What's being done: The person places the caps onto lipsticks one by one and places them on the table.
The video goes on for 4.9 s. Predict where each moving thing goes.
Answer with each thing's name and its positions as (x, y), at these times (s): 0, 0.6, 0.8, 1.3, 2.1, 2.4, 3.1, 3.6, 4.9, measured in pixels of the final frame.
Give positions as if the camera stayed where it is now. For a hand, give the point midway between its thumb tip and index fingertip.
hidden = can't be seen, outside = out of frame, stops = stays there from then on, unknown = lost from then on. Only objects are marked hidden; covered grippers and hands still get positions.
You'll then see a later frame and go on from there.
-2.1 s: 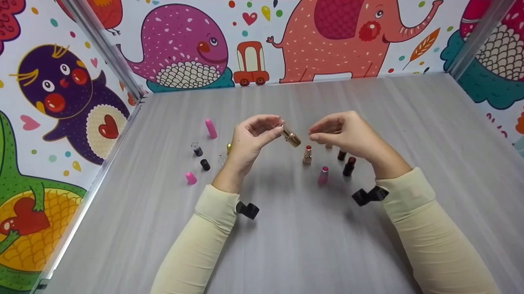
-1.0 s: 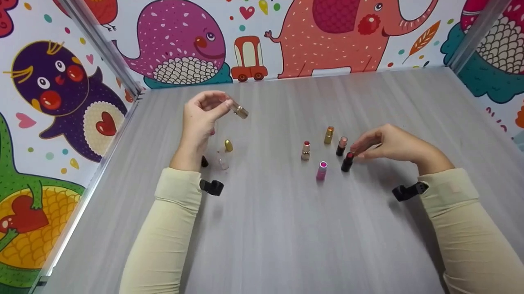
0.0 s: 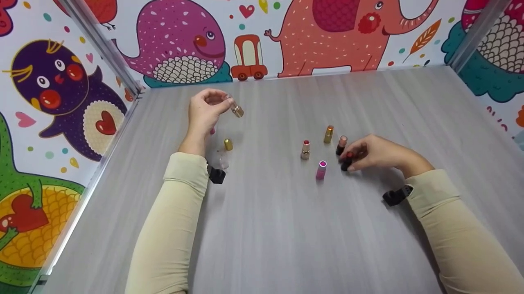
gold lipstick with clear cap: (235, 108) (234, 117) stops
left hand: (228, 101) (231, 111) (234, 113) (234, 115) (232, 116) (225, 115) (206, 124) (202, 146) (205, 164)

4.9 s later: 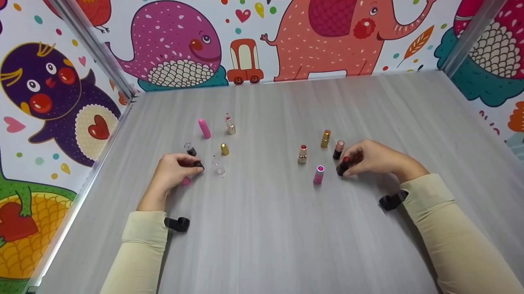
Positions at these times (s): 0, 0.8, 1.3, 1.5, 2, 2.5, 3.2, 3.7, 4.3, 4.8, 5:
black lipstick with red tip: (343, 167) (343, 166) (343, 166) (343, 166) (344, 166) (343, 166) (349, 161) (346, 151) (336, 144) (326, 146) (322, 146)
short black lipstick cap: (199, 166) (190, 152) (193, 141) (208, 135) (245, 122) (256, 118) (260, 119) (262, 120) (266, 121) (272, 123) (274, 125)
left hand: (201, 169) (192, 158) (196, 143) (210, 136) (246, 122) (257, 120) (261, 120) (263, 121) (267, 121) (272, 124) (275, 125)
right hand: (344, 177) (344, 177) (345, 177) (345, 177) (344, 177) (343, 177) (348, 173) (345, 163) (336, 155) (328, 157) (324, 158)

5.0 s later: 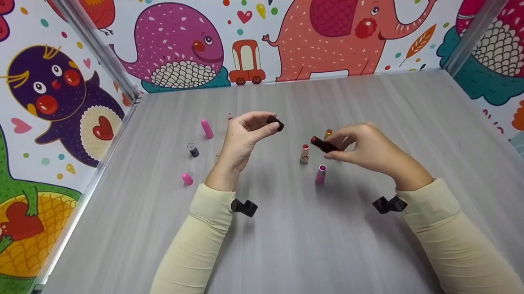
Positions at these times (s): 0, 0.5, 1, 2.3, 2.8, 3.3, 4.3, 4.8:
black lipstick with red tip: (323, 145) (322, 145) (323, 143) (328, 140) stops
short black lipstick cap: (276, 124) (277, 125) (277, 125) (227, 120) (199, 144) (202, 166) stops
left hand: (277, 125) (278, 126) (278, 126) (226, 121) (201, 146) (203, 170) (186, 148) (197, 153)

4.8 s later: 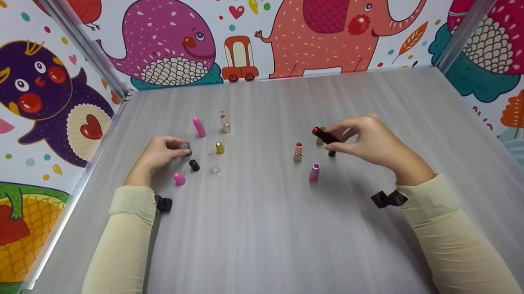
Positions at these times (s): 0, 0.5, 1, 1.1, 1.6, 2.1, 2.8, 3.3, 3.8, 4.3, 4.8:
black lipstick with red tip: (325, 136) (325, 136) (324, 137) (321, 138) (315, 142) (310, 145) (311, 150) (311, 150) (310, 150) (309, 150) (305, 145)
clear lipstick cap with dark band: (186, 149) (181, 130) (209, 117) (216, 117) (255, 119) (282, 133) (298, 145) (300, 146) (300, 147) (300, 146) (292, 138)
left hand: (189, 152) (183, 129) (212, 117) (218, 116) (256, 120) (285, 135) (299, 146) (302, 147) (302, 148) (303, 148) (298, 142)
right hand: (324, 146) (324, 146) (323, 148) (322, 148) (318, 153) (311, 157) (307, 160) (306, 160) (307, 161) (306, 159) (307, 152)

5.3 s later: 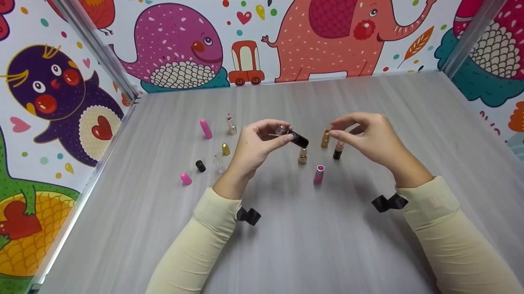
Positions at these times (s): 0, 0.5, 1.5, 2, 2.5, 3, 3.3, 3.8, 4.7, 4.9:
black lipstick with red tip: (299, 140) (284, 134) (269, 126) (261, 126) (259, 126) stops
clear lipstick cap with dark band: (286, 132) (272, 127) (264, 117) (258, 117) (256, 114) stops
left hand: (291, 135) (277, 129) (268, 120) (262, 120) (258, 118) (253, 115) (243, 115) (211, 126) (200, 167) (202, 169)
right hand: (329, 134) (337, 131) (336, 157) stops

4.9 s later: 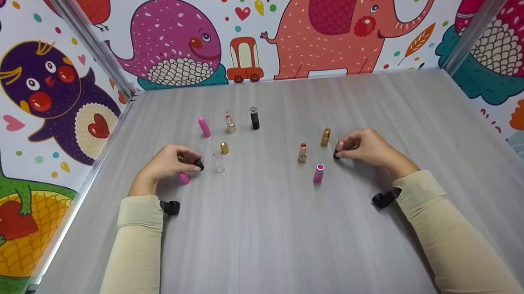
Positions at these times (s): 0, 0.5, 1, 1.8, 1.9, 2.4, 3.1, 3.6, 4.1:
short black lipstick cap: (199, 164) (199, 163) (190, 145) (202, 120) (210, 118) (236, 105) (236, 105) (245, 107) (259, 111)
black lipstick with rose-pink top: (338, 149) (338, 150) (338, 150) (338, 150) (337, 150) (338, 149) (343, 143) (340, 136) (330, 137)
left hand: (200, 168) (200, 166) (192, 146) (202, 121) (210, 117) (235, 106) (235, 106) (244, 107) (259, 112)
right hand: (337, 157) (338, 157) (338, 157) (338, 157) (338, 157) (338, 157) (341, 150) (338, 145) (328, 148)

